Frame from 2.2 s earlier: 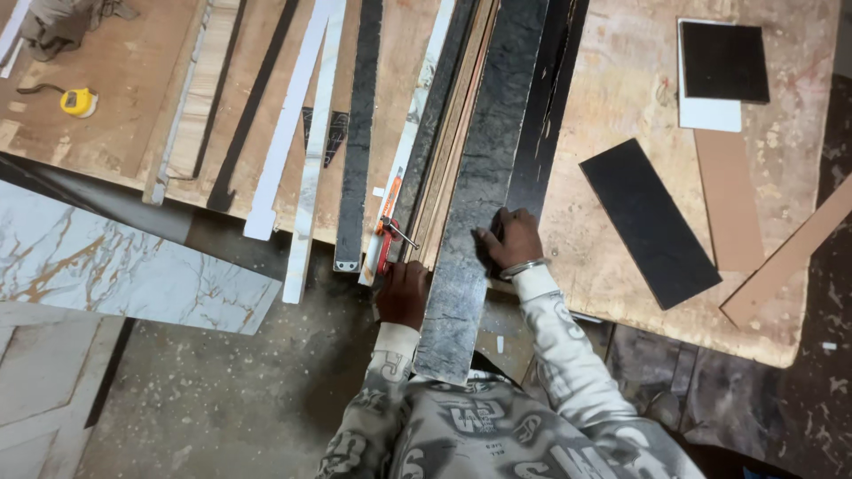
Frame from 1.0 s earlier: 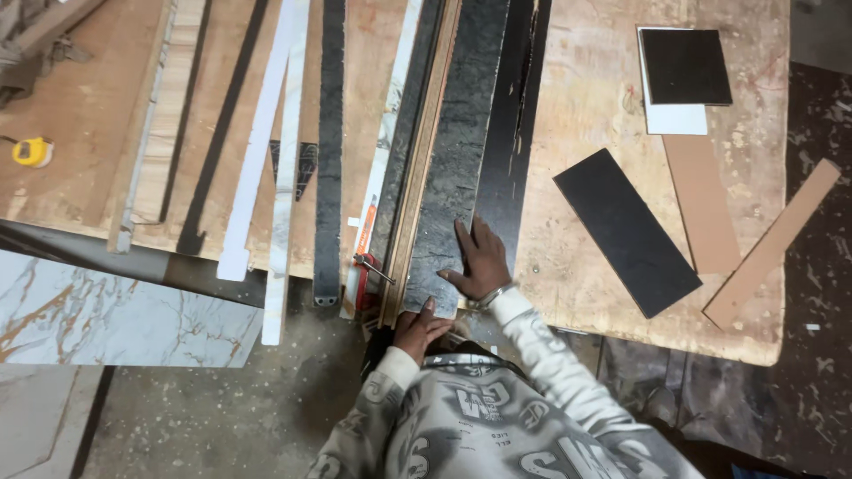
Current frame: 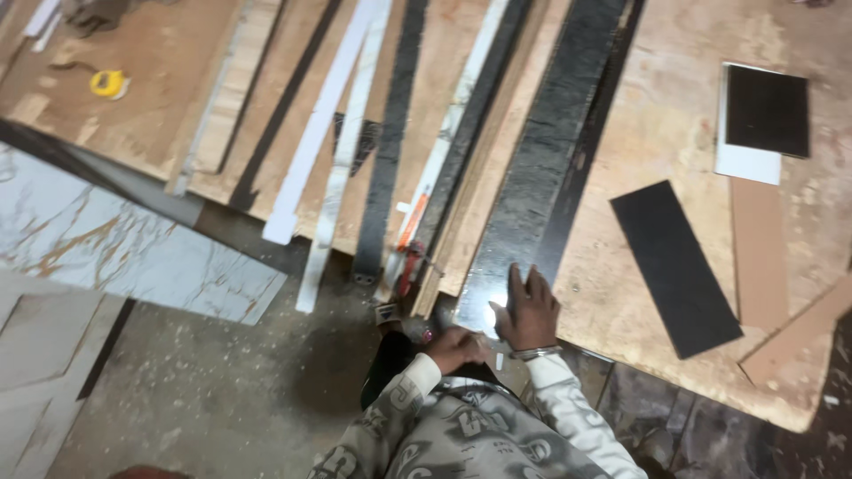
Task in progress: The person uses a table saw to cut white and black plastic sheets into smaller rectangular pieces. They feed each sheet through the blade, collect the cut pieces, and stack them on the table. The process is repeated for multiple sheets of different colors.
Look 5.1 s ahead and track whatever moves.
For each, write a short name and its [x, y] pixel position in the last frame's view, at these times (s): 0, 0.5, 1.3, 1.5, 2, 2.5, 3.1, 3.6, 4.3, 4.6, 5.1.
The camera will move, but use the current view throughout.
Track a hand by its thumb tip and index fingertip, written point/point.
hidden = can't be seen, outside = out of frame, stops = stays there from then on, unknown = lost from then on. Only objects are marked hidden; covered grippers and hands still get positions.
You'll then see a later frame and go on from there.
wide dark marble-patterned board: [539, 160] [531, 155] [540, 182] [548, 176] stops
narrow dark marble-patterned strip: [393, 138] [394, 132] [452, 217] [490, 223] [490, 213] [488, 212] [491, 206] [502, 187] stops
long wooden batten: hidden hidden hidden hidden hidden hidden hidden [467, 203] [537, 194] [453, 185] [247, 119]
left hand: [484, 341]/[489, 342] [387, 275]/[356, 240] [439, 403]/[424, 354] [450, 410]/[455, 359] [421, 379]/[450, 380] [413, 361]/[436, 365] [443, 303]/[419, 289] [411, 388]/[392, 378] [458, 413]/[436, 362] [410, 366]/[391, 326] [339, 306]/[323, 293]
right hand: [492, 305]/[517, 266] [481, 306]/[512, 271] [484, 321]/[516, 280] [501, 314]/[525, 281] [462, 289]/[493, 255] [444, 289]/[490, 248] [457, 293]/[494, 250] [459, 288]/[476, 247] [488, 233]/[494, 230] [420, 179]/[426, 170] [497, 274]/[531, 246]

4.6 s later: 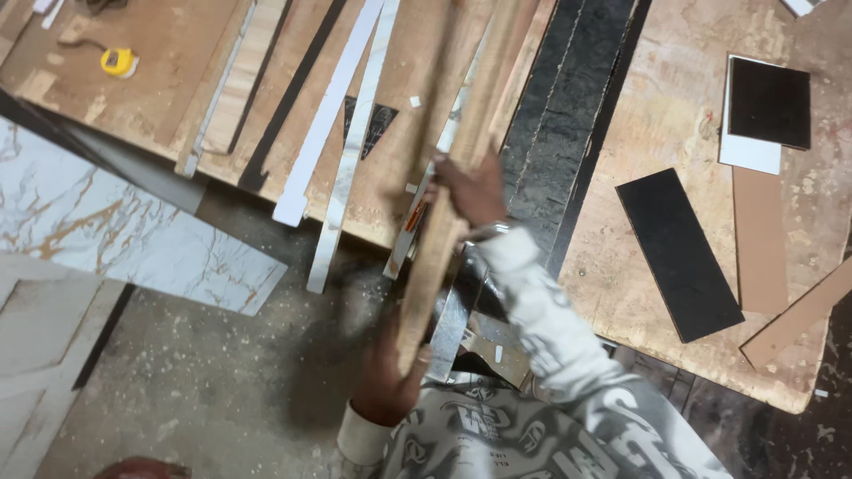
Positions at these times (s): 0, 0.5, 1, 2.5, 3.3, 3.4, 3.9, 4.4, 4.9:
wide dark marble-patterned board: [568, 136] [568, 136] [548, 140] [546, 135] [573, 74] [572, 75] [566, 83] stops
narrow dark marble-patterned strip: [518, 166] [518, 166] [493, 159] [498, 130] [548, 61] stops
long wooden batten: [459, 173] [256, 102] stops
black rectangular panel: [679, 254] [679, 254] [679, 254] [679, 254] [679, 254] [679, 254] [669, 261] [656, 268] [658, 258]
left hand: [422, 343]/[403, 304] [349, 287]/[333, 274] [436, 325]/[438, 323] [447, 279]/[453, 290] [520, 231]/[518, 196] [518, 230]/[516, 193] [524, 213]/[515, 178] stops
right hand: [435, 158]/[439, 151] [505, 258]/[539, 231] [485, 276]/[536, 235] [502, 277]/[531, 239] [611, 244]/[619, 230] [621, 240]/[630, 228] [618, 235]/[653, 214] [686, 223]/[723, 219] [603, 218]/[635, 189]

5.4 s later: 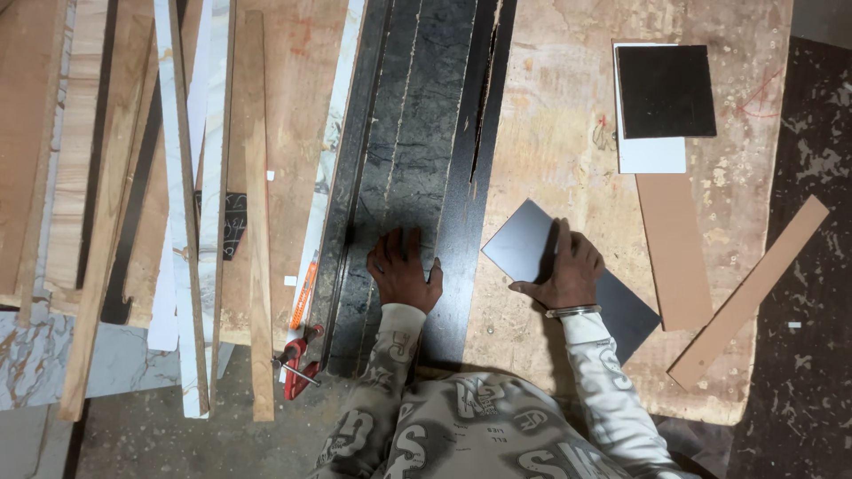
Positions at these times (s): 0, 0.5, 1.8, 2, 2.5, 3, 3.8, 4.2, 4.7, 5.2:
wide dark marble-patterned board: [426, 140] [426, 140] [424, 187] [413, 191] [426, 217] [429, 220] [418, 216] [414, 198] [417, 210] [417, 210]
narrow dark marble-patterned strip: [383, 140] [383, 140] [383, 140] [383, 140] [383, 140] [383, 140] [364, 215] stops
thin wooden slat: [258, 216] [258, 216] [258, 216] [267, 237] [221, 300] [384, 224] [384, 207] [369, 210] stops
white marble-faced wooden batten: [182, 206] [182, 206] [182, 206] [182, 206] [182, 206] [182, 206] [182, 206] [182, 206] [196, 224] [168, 251]
black rectangular panel: [570, 282] [545, 229] [549, 301] stops
left hand: [433, 262]/[412, 232] [434, 262]/[412, 230] [341, 395]/[341, 389] [289, 367]/[267, 357] [277, 415]/[272, 400] [385, 336]/[373, 306] [386, 299]/[367, 270] [392, 399]/[392, 368] [245, 341]/[207, 330] [212, 383]/[188, 365]
right hand: [510, 292]/[562, 222] [494, 265]/[505, 197] [412, 354]/[421, 297] [415, 348]/[424, 296] [423, 347]/[445, 305] [427, 344]/[448, 305] [404, 350]/[420, 308] [407, 350]/[425, 307] stops

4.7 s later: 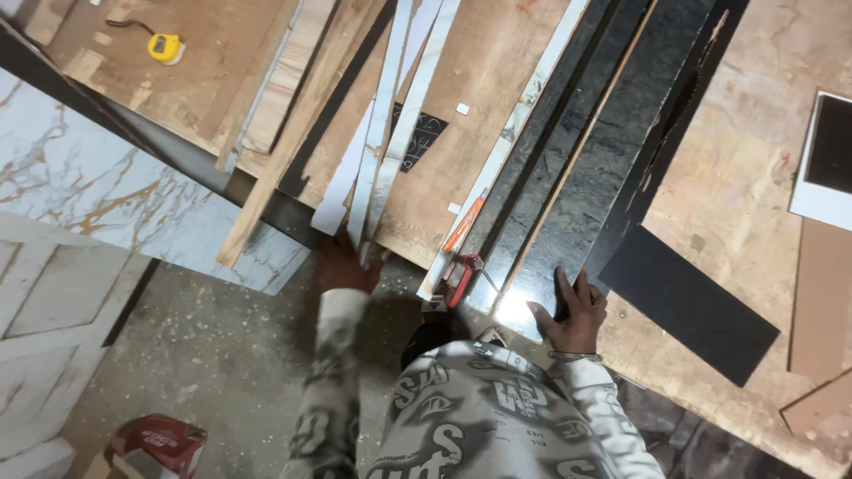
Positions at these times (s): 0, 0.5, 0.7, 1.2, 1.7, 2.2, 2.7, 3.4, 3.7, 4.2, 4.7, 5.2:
wide dark marble-patterned board: [606, 162] [606, 162] [606, 162] [606, 162] [606, 162] [606, 162] [606, 162] [600, 182] [595, 187] [607, 143] stops
thin wooden slat: [576, 149] [576, 149] [576, 149] [598, 158] [706, 190] [489, 127] [450, 61] stops
white marble-faced wooden batten: [377, 133] [397, 139] [441, 167] [555, 206] [574, 201] [555, 188] [556, 188] [551, 183] [540, 191] [574, 153] stops
left hand: [373, 254]/[345, 232] [379, 270]/[361, 247] [422, 302]/[416, 281] [495, 382]/[496, 362] [505, 355]/[510, 343] [479, 333]/[483, 342] [488, 333]/[486, 350] [493, 299]/[483, 314] [480, 305]/[468, 310] [596, 253]/[582, 214] [597, 219]/[598, 173] [592, 221]/[591, 170]
right hand: [529, 310]/[560, 274] [527, 306]/[558, 273] [527, 299]/[558, 270] [556, 221]/[561, 227] [680, 214]/[688, 223] [535, 209]/[541, 187] [541, 316]/[566, 282] [533, 292]/[555, 275] [525, 298]/[546, 282] [537, 312]/[546, 279] [569, 301]/[581, 281] outside

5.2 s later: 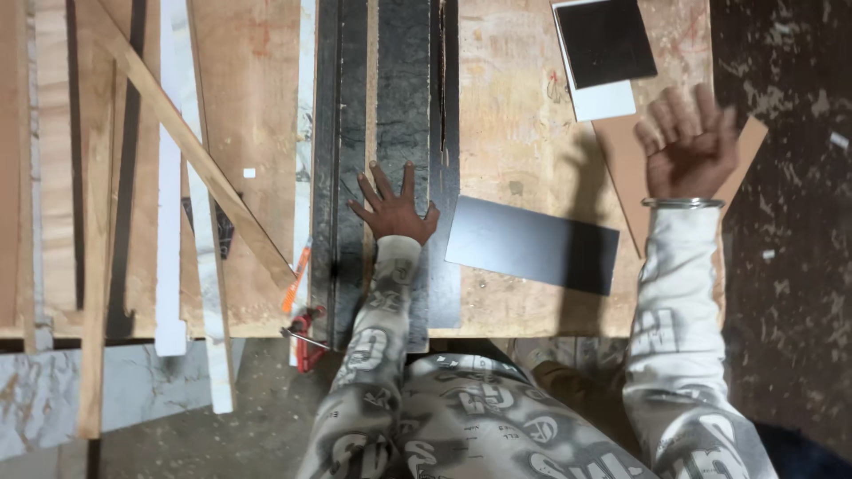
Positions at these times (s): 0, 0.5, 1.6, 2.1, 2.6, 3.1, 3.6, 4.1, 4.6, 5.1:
black rectangular panel: [532, 246] [532, 246] [532, 246] [532, 246] [532, 246] [532, 246] [532, 246] [555, 266] [626, 197] [666, 161]
stack of small white pieces: hidden hidden hidden [496, 194] [512, 177] [508, 178] [509, 184] [517, 179] [498, 192] [536, 215]
left hand: [433, 207]/[406, 164] [427, 208]/[399, 161] [430, 200]/[419, 166] [425, 198]/[420, 164] [429, 193]/[426, 165] [504, 191]/[470, 169] [491, 176]/[476, 172] [533, 190]/[480, 173] [510, 192]/[489, 170] [537, 217]/[501, 203]
right hand: [722, 118]/[693, 87] [760, 60]/[704, 29] [671, 60]/[658, 53] [508, 176]/[537, 165] [562, 203]/[573, 206] [526, 189]/[551, 179] [526, 178]/[545, 168] [521, 289]/[563, 232] [645, 201]/[667, 203] [552, 249]/[571, 220]

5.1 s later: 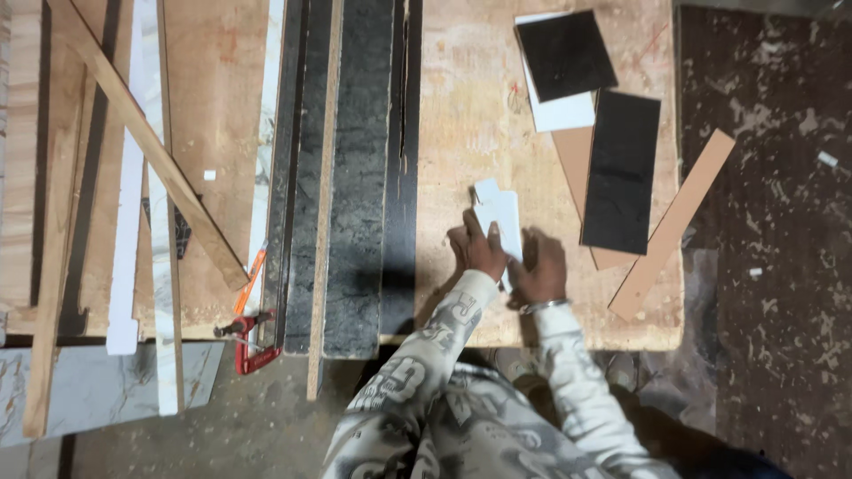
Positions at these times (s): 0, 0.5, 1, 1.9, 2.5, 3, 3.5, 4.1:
stack of small white pieces: [498, 224] [542, 225] [567, 227] stops
small white rectangular piece: hidden hidden [521, 248] [406, 245] [406, 262] [414, 267] [411, 335] [409, 312]
left hand: [500, 226]/[467, 212] [529, 228]/[512, 223] [470, 263]/[475, 260] [410, 281]/[412, 254] [424, 312]/[405, 267] [430, 314]/[413, 273] [388, 289]/[393, 282] [395, 268]/[402, 257]
right hand: [513, 259]/[533, 230] [542, 254]/[570, 239] [526, 271]/[532, 266] [494, 352]/[491, 351] [500, 334]/[488, 331] [499, 340]/[507, 344] [477, 371]/[471, 324] [417, 350]/[423, 311]

